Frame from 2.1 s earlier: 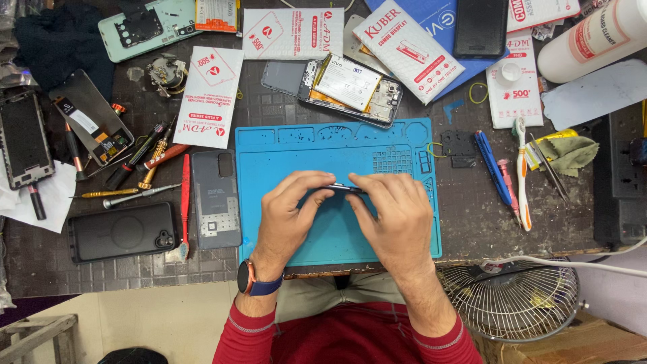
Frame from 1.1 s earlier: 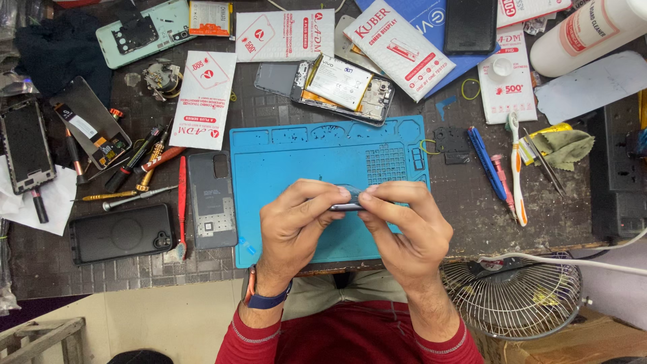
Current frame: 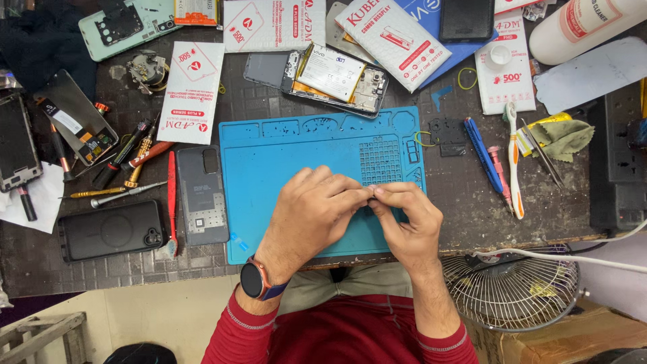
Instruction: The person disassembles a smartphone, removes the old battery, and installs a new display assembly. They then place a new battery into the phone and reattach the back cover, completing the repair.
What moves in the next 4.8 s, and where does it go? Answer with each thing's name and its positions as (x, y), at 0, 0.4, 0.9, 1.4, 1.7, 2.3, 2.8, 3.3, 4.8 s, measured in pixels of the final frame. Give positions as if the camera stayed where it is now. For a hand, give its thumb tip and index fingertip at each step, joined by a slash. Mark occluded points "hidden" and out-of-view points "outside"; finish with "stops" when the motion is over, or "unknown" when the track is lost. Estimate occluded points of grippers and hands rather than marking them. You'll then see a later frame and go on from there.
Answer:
black smartphone without back cover: (366, 199) (344, 195) (342, 195) (338, 193) (329, 192) (319, 189) (318, 190) (319, 190) (343, 220)
left hand: (358, 202)/(367, 192) (330, 202)/(329, 186) (330, 198)/(331, 195) (330, 200)/(326, 183) (314, 198)/(311, 182) (310, 194)/(307, 185) (309, 195)/(307, 186) (309, 201)/(311, 189) (344, 247)/(329, 233)
right hand: (373, 198)/(378, 192) (362, 201)/(362, 189) (354, 200)/(357, 196) (359, 198)/(363, 189) (348, 199)/(347, 188) (329, 196)/(328, 186) (327, 196)/(327, 186) (329, 197)/(328, 186) (342, 225)/(359, 211)

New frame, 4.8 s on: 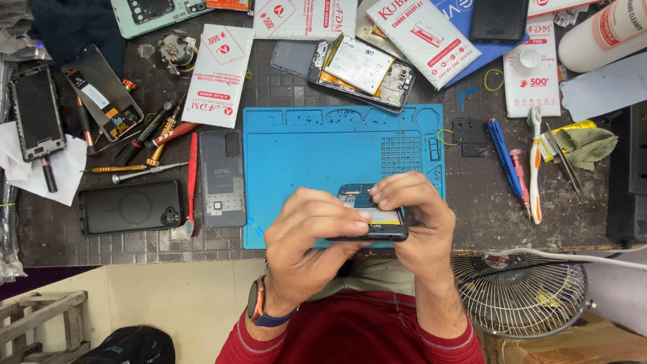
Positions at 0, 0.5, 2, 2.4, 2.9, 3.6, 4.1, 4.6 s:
black smartphone without back cover: (370, 213) (375, 224) (390, 234) (392, 231) (399, 231) (359, 228) (319, 191) (283, 185)
left hand: (371, 240)/(359, 224) (364, 246)/(346, 226) (331, 227)/(308, 209) (320, 262)/(322, 176) (312, 231)/(334, 192) (361, 235)/(369, 204) (311, 197)/(330, 161) (244, 184)/(283, 148)
right hand: (366, 219)/(385, 205) (378, 225)/(389, 209) (439, 256)/(453, 267) (430, 252)/(439, 267) (434, 227)/(442, 258) (427, 204)/(456, 204) (476, 211)/(494, 212) (478, 212)/(499, 214)

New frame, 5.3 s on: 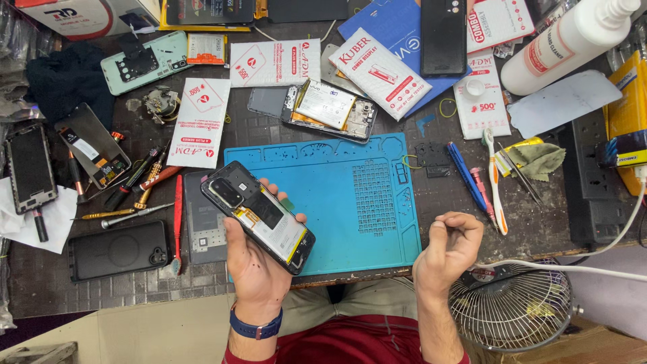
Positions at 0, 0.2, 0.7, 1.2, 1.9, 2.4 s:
black smartphone without back cover: (258, 217) (266, 218) (279, 218) (282, 220) (294, 228) (309, 243)
left hand: (222, 219)/(254, 182) (235, 227)/(263, 183) (266, 220)/(270, 187) (275, 222)/(272, 190) (265, 208)/(310, 190) (303, 243)/(339, 221)
right hand: (438, 224)/(451, 222) (436, 223)/(450, 221) (430, 222)/(439, 222) (522, 335)/(530, 337) (330, 263)/(334, 237) (353, 243)/(356, 213)

